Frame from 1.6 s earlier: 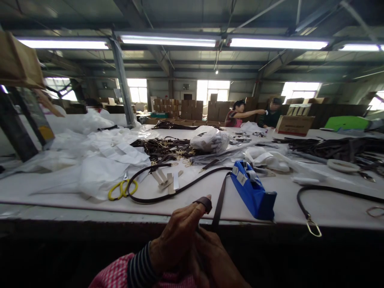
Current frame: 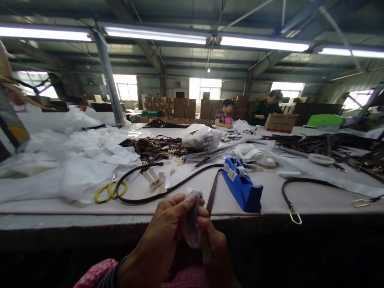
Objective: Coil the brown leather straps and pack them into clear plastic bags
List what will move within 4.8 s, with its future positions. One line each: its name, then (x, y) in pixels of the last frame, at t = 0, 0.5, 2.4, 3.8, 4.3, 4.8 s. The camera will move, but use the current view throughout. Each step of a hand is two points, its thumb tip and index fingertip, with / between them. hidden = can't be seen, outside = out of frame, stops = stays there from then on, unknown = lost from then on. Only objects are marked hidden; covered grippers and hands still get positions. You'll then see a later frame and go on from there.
brown leather strap in clear plastic sleeve: (193, 218) (205, 231) (195, 183) (183, 270) (188, 202) (198, 187)
left hand: (201, 196)/(204, 204) (202, 231)/(200, 225) (194, 171)/(203, 175) (168, 265)/outside (181, 181)/(192, 189) (202, 209)/(204, 192)
right hand: (199, 227)/(188, 232) (222, 245)/(212, 222) (199, 238)/(185, 244) (210, 258)/(217, 269) (204, 219)/(199, 228) (197, 205)/(194, 219)

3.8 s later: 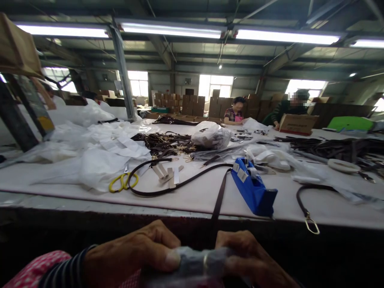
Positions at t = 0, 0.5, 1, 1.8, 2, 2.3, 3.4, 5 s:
brown leather strap in clear plastic sleeve: (195, 266) (200, 199) (209, 185) (214, 189) (214, 189) (213, 190) hidden (198, 176)
white paper strip: (178, 175) (178, 175) (178, 175) (178, 175) (178, 175) (178, 175) (173, 177) (221, 195)
left hand: (182, 260)/(165, 280) (196, 178)/(207, 187) (212, 208)/(214, 190) (213, 194)/(212, 198) (211, 195)/(211, 197) (210, 198)/(209, 196) (202, 201)/(209, 190) (200, 170)/(200, 176)
right hand: (221, 258)/(227, 269) (216, 218)/(209, 225) (208, 203)/(204, 216) (216, 199)/(214, 194) (215, 198)/(214, 196) (215, 196)/(214, 197) (181, 179)/(172, 181) (221, 195)/(220, 200)

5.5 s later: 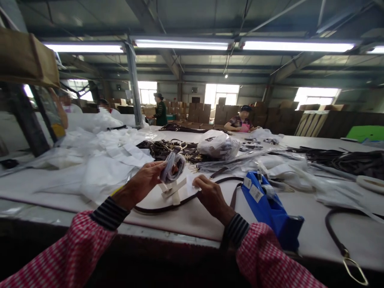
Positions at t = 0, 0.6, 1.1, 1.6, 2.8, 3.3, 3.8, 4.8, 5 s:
brown leather strap in clear plastic sleeve: (173, 168) (181, 187) (196, 193) (193, 192) (205, 200) (219, 214) (217, 207) (209, 205) (211, 204)
white paper strip: (192, 183) (203, 192) (212, 201) (213, 202) (222, 210) hidden hidden hidden hidden
left hand: (169, 163)/(175, 167) (177, 181)/(184, 184) (191, 186)/(199, 190) (191, 189)/(196, 192) (206, 196)/(206, 203) (214, 217)/(214, 222) (214, 218)/(217, 226) (214, 206)/(211, 199) (213, 216)/(211, 213)
right hand: (196, 190)/(193, 191) (214, 189)/(215, 191) (225, 202)/(226, 204) (222, 206)/(223, 207) (214, 213)/(218, 202) (225, 227)/(213, 228) (223, 218)/(216, 227) (212, 210)/(213, 215) (212, 210)/(212, 214)

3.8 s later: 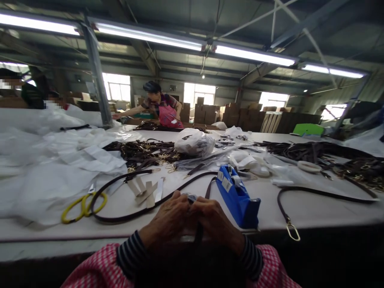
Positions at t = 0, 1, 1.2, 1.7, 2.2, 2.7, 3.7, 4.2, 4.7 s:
brown leather strap in clear plastic sleeve: (191, 202) (184, 202) (185, 201) (192, 209) (186, 197) (187, 207) (188, 200) (188, 197) (196, 195)
white paper strip: hidden hidden hidden hidden hidden (185, 214) (187, 203) (187, 199) (196, 195)
left hand: (188, 213)/(191, 220) (189, 201)/(185, 195) (188, 211)/(186, 209) unknown
right hand: (197, 212)/(190, 221) (186, 205)/(188, 210) (186, 205)/(187, 209) (189, 206)/(191, 210) (184, 218)/(185, 213) (194, 226)/(186, 210) (251, 194)/(252, 200) (263, 207)/(263, 218) (250, 217)/(251, 231)

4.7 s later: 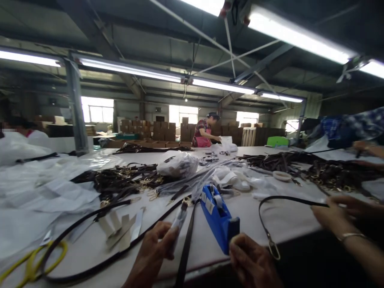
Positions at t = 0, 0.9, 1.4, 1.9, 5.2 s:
brown leather strap in clear plastic sleeve: (176, 226) (173, 236) (171, 244) (156, 279) hidden
white paper strip: (176, 225) (173, 236) (172, 239) hidden hidden
left hand: (180, 226)/(177, 240) (172, 245)/(172, 252) (172, 241)/(166, 258) (165, 279)/(167, 269) unknown
right hand: (226, 242)/(232, 259) (173, 236)/(185, 249) (178, 241)/(180, 253) (168, 267)/(164, 270) (146, 269)/(141, 252)

